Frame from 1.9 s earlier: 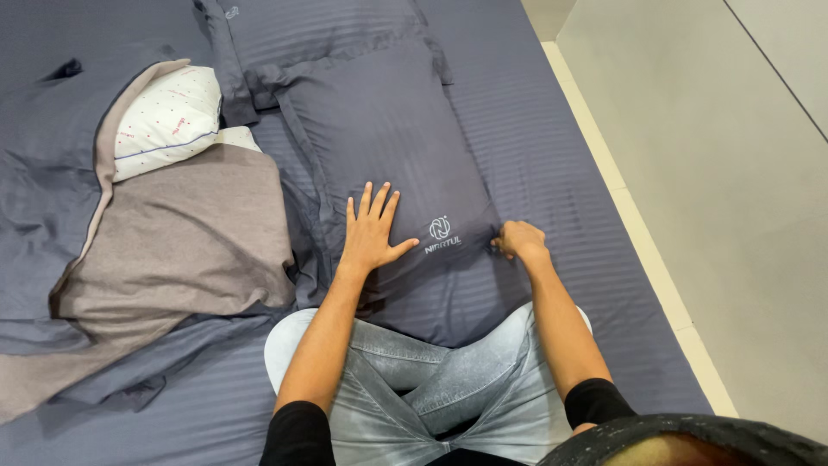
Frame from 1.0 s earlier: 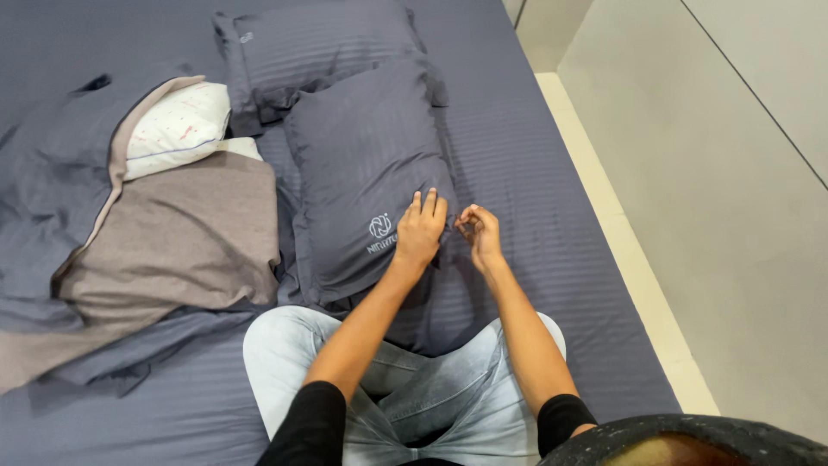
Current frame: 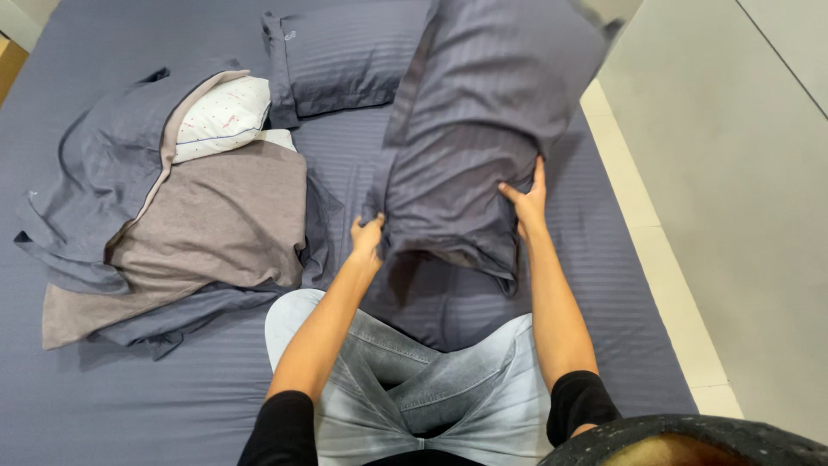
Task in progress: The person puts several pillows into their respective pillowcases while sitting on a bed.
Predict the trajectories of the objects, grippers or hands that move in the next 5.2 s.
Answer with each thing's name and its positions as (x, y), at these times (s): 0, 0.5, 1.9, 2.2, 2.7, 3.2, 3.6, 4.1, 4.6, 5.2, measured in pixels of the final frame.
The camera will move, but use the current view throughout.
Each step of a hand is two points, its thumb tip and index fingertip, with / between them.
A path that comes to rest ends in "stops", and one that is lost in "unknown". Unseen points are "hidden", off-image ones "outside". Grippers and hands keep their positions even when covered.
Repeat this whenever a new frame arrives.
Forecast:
pillow in grey logo pillowcase: (481, 129) (450, 153) (455, 162) (455, 162) (452, 163) (450, 151) (452, 157) stops
left hand: (383, 213)/(373, 210) (416, 242)/(413, 212) (413, 230)/(409, 218) (384, 219)/(379, 196) (368, 225)/(363, 219) (395, 212)/(391, 197) (423, 275)/(428, 254) (404, 247)/(414, 247) (415, 247)/(416, 235) (401, 236)/(404, 234)
right hand: (499, 185)/(536, 154) (463, 214)/(471, 199) (503, 266)/(515, 264) (507, 265)/(521, 257) (483, 241)/(503, 205) (439, 262)/(434, 255) (433, 283)/(433, 283) (446, 259)/(445, 257) (439, 250)/(445, 238) (458, 236)/(462, 236)

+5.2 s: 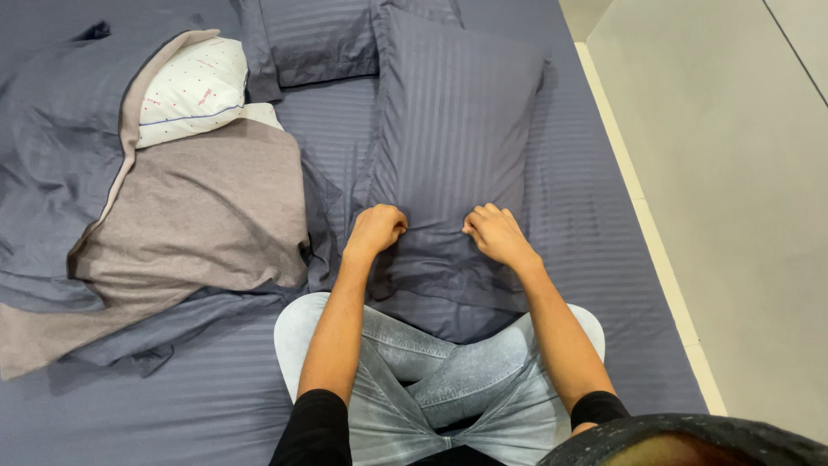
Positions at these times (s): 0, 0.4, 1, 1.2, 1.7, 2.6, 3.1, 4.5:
pillow in grey logo pillowcase: (455, 145) (457, 155) (453, 155) (455, 152) (456, 160) (456, 155) (452, 157) (457, 163)
left hand: (400, 229)/(403, 227) (398, 233)/(397, 231) (400, 235)/(394, 200) (397, 231)/(390, 202) (390, 235)/(384, 232) (415, 240)/(407, 220) (406, 237)/(403, 235) (407, 226)/(400, 201)
right hand: (464, 229)/(468, 229) (476, 236)/(489, 223) (508, 270)/(521, 274) (505, 267)/(519, 271) (475, 232)/(485, 229) (450, 246)/(454, 244) (440, 237)/(445, 231) (507, 241)/(523, 213)

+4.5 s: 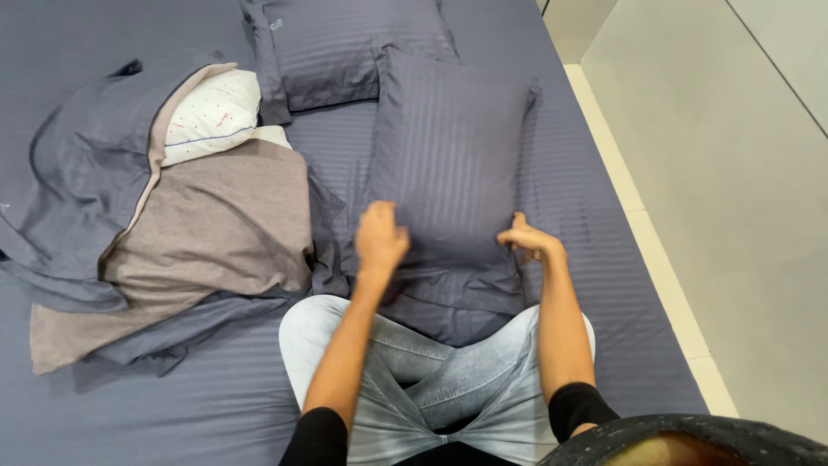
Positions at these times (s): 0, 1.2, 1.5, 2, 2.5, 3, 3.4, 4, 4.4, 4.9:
pillow in grey logo pillowcase: (448, 168) (431, 138) (439, 144) (434, 157) (434, 155) (434, 154) (429, 150) (435, 142) stops
left hand: (400, 228)/(393, 204) (364, 176)/(374, 173) (359, 206)/(352, 204) (396, 259)/(401, 253) (404, 304)/(397, 273) (360, 255)/(360, 259) (433, 277)/(432, 247) (339, 201)/(341, 205) (370, 259)/(356, 224) (353, 195)/(357, 194)
right hand: (499, 242)/(514, 215) (510, 175)/(528, 151) (479, 204)/(497, 180) (472, 261)/(484, 252) (501, 264)/(496, 261) (510, 276)/(512, 266) (523, 213)/(524, 222) (518, 198)/(523, 203) stops

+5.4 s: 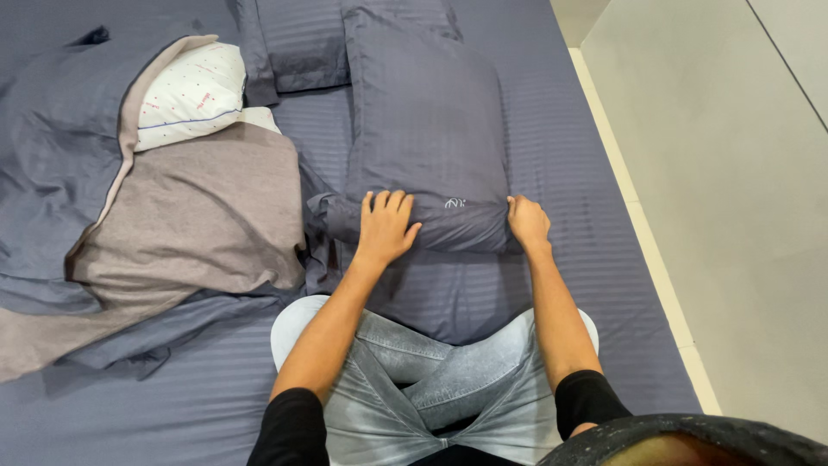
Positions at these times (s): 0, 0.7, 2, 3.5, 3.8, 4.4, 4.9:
pillow in grey logo pillowcase: (428, 133) (434, 140) (409, 171) (461, 176) (462, 181) (472, 171) (570, 76)
left hand: (418, 223)/(409, 197) (417, 205)/(400, 206) (380, 212)/(321, 218) (348, 208)/(342, 184) (355, 207)/(344, 173) (381, 209)/(373, 156) (484, 142)/(479, 102)
right hand: (510, 198)/(515, 206) (428, 248)/(427, 212) (434, 255)/(454, 249) (413, 264)/(426, 258) (446, 258)/(463, 247) (456, 268)/(496, 239) (611, 166)/(640, 123)

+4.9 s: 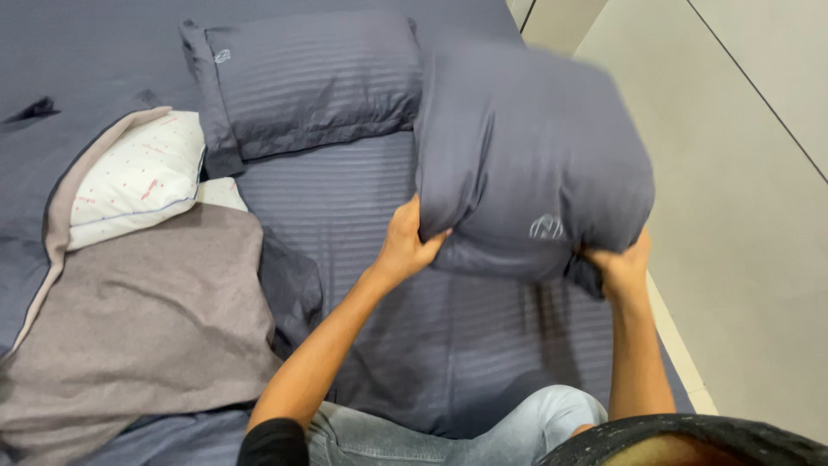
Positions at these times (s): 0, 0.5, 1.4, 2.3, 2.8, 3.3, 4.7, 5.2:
pillow in grey logo pillowcase: (530, 158) (438, 101) stops
taupe pillow cover: (142, 324) (142, 324) (142, 324) (255, 316) (384, 288) (388, 304) (319, 312) (313, 323)
empty dark grey pillowcase: (291, 291) (291, 291) (291, 291) (313, 412) outside stops
white patterned pillow: (221, 193) (221, 193) (221, 193) (291, 301) (368, 288) stops
left hand: (448, 233)/(439, 195) (404, 144)/(370, 123) (176, 432)/(149, 371) (270, 336)/(271, 319) (352, 308)/(330, 286) (283, 283)/(228, 276) (242, 282)/(227, 275) (384, 309)/(364, 283)
right hand: (582, 250)/(605, 204) (531, 129)/(554, 100) (282, 322)/(302, 273) (368, 274)/(379, 259) (507, 279)/(525, 273) (527, 252)/(532, 245) (492, 268)/(491, 264) (453, 280)/(454, 277)

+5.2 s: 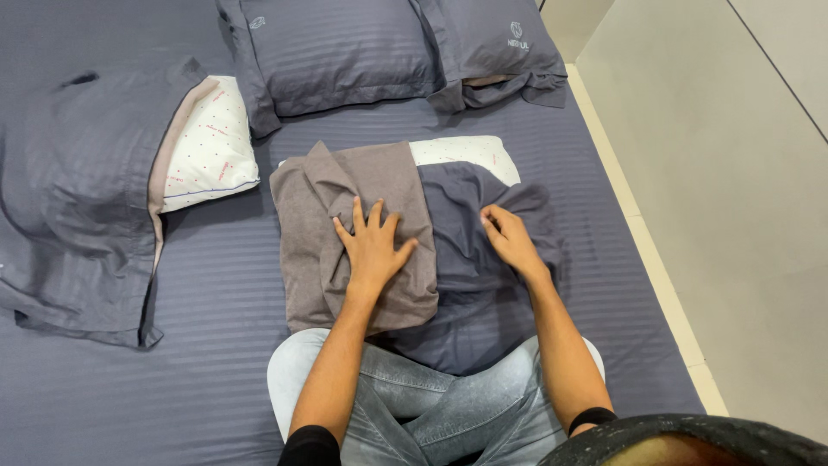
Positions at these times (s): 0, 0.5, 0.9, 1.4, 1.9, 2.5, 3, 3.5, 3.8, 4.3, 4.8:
taupe pillow cover: (356, 236) (332, 239) (174, 309) (149, 325) stops
empty dark grey pillowcase: (476, 230) (439, 237) (399, 249) (405, 244) (377, 243) (343, 240) (345, 244) (354, 243) (354, 241) (403, 216) (400, 211)
left hand: (415, 242)/(396, 216) (284, 218)/(284, 214) (97, 358)/(84, 361) (308, 259)/(289, 258) (202, 123)/(151, 101) (398, 221)/(405, 221) (408, 232)/(416, 227) (346, 217)/(328, 190) (311, 225)/(294, 228) (324, 196)/(319, 185) (332, 210)/(328, 211)
right hand: (482, 220)/(483, 218) (483, 226)/(509, 189) (479, 219)/(522, 198) (510, 212)/(519, 206) (525, 189)/(530, 183) (457, 225)/(457, 197) (445, 235)/(471, 185) (479, 230)/(483, 196) (448, 247)/(444, 238) (557, 188)/(578, 175) (479, 227)/(479, 221)

